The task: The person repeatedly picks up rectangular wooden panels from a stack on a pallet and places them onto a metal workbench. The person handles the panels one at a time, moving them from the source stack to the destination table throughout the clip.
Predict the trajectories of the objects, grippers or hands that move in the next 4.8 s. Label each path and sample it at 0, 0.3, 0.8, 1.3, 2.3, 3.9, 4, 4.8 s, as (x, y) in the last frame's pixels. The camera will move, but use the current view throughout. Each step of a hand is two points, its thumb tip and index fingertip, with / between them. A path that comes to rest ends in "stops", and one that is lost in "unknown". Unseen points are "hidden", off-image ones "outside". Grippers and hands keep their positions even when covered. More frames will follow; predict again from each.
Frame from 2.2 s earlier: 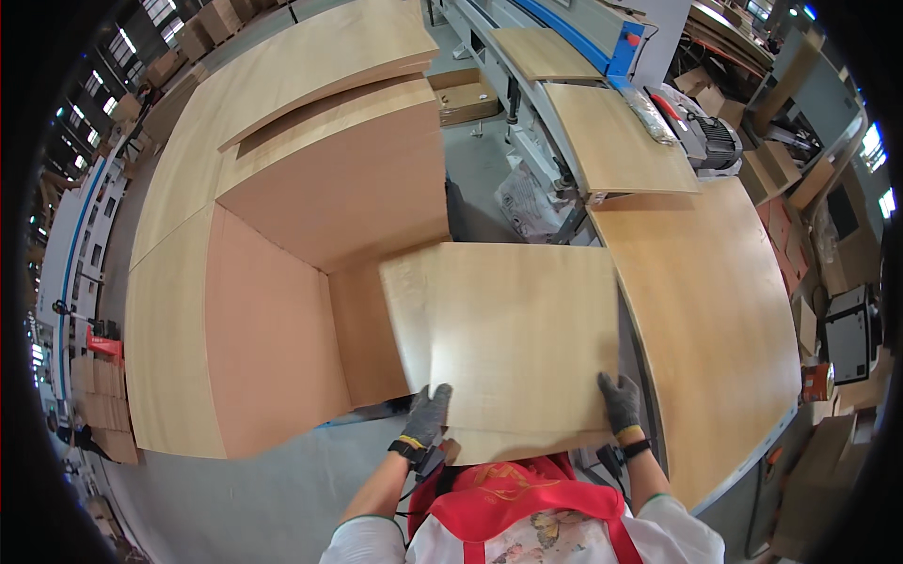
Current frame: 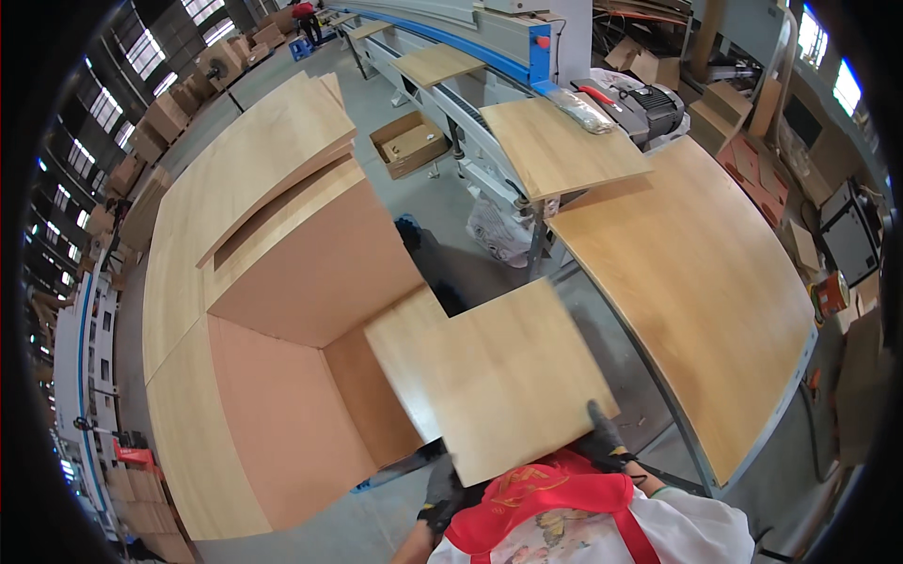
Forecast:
light wooden panel: (516, 378) (444, 366) (430, 359) (427, 360) (431, 360) hidden hidden hidden
light wooden panel: (564, 144) (564, 144) (564, 144) (564, 144) (637, 312) (426, 363) stops
small bundle of wooden panels: (275, 158) (275, 158) (275, 158) (275, 158) (275, 158) (277, 144) (274, 144) (270, 131)
left hand: (463, 470)/(459, 455) (420, 462)/(442, 461) (409, 431)/(428, 428) (430, 436)/(442, 439) (586, 386)/(578, 392) (427, 437)/(434, 437) (428, 437)/(435, 437) (444, 446)/(458, 452)
right hand: (591, 406)/(579, 398) (507, 397)/(495, 396) (495, 387)/(496, 394) (466, 363)/(472, 346) (579, 401)/(574, 393) (304, 170)/(305, 146) (305, 164)/(303, 142) (330, 134)/(338, 122)

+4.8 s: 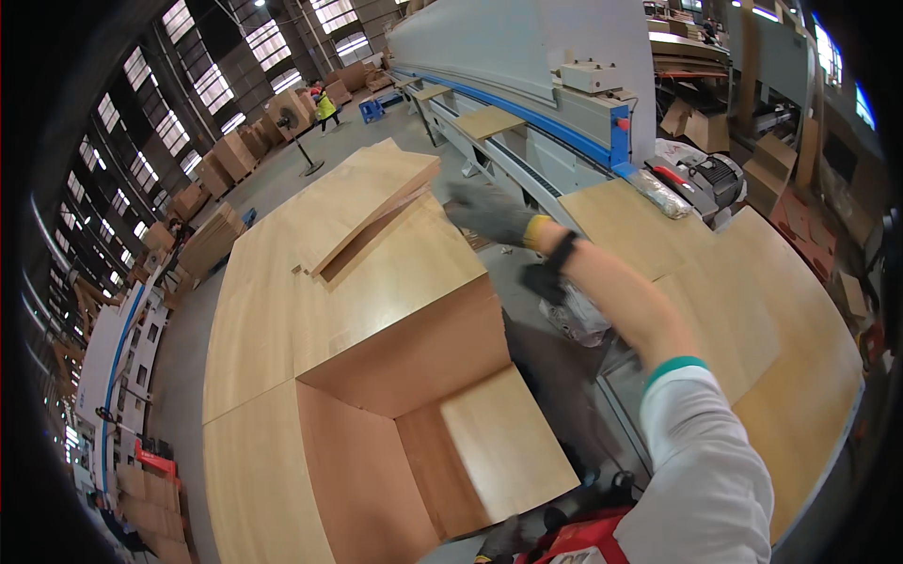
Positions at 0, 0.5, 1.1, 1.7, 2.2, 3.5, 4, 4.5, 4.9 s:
light wooden panel: (717, 313) (718, 341) (643, 425) (511, 439) (510, 439) (510, 439) hidden hidden hidden
light wooden panel: (628, 226) (628, 226) (628, 226) (628, 226) (628, 226) (624, 467) (514, 449) (510, 445) (518, 441)
left hand: (514, 518)/(526, 524) (678, 417)/(677, 425) (581, 499)/(569, 500) (529, 517)/(513, 515) (547, 521)/(541, 513) (578, 500)/(575, 488) (490, 506)/(501, 501) (499, 509)/(512, 508) (577, 493)/(584, 492)
right hand: (451, 215)/(455, 202) (766, 328)/(778, 323) (711, 427)/(715, 421) (547, 441)/(565, 418) (668, 455)/(652, 446) (638, 468)/(633, 463) (569, 468)/(554, 479) (595, 476)/(578, 494) (692, 443)/(672, 430)

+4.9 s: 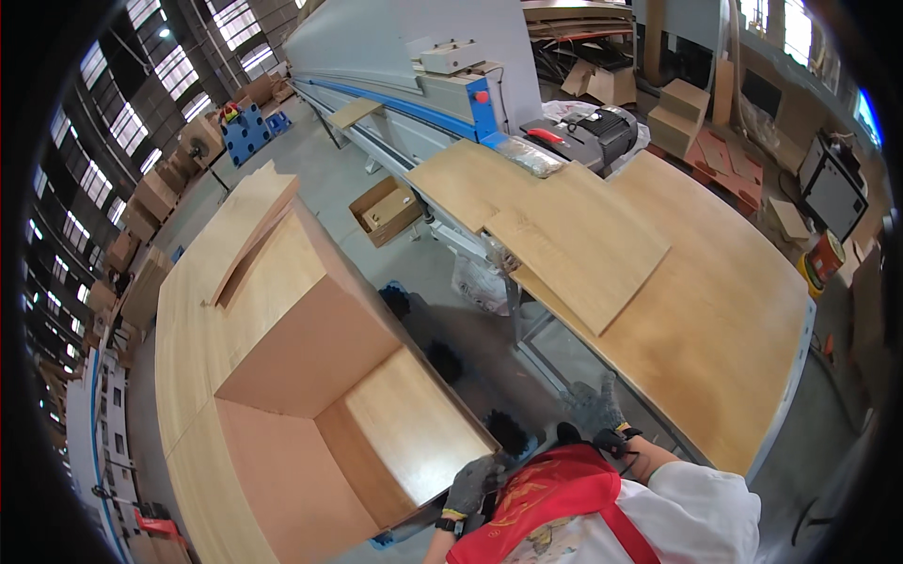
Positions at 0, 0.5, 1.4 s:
light wooden panel: (578, 247) (602, 282) (478, 433)
left hand: (486, 463)/(496, 461) (557, 440)/(558, 430) (454, 524)/(452, 516)
right hand: (595, 395)/(572, 385) (622, 360)/(597, 363) (559, 445)/(542, 445)

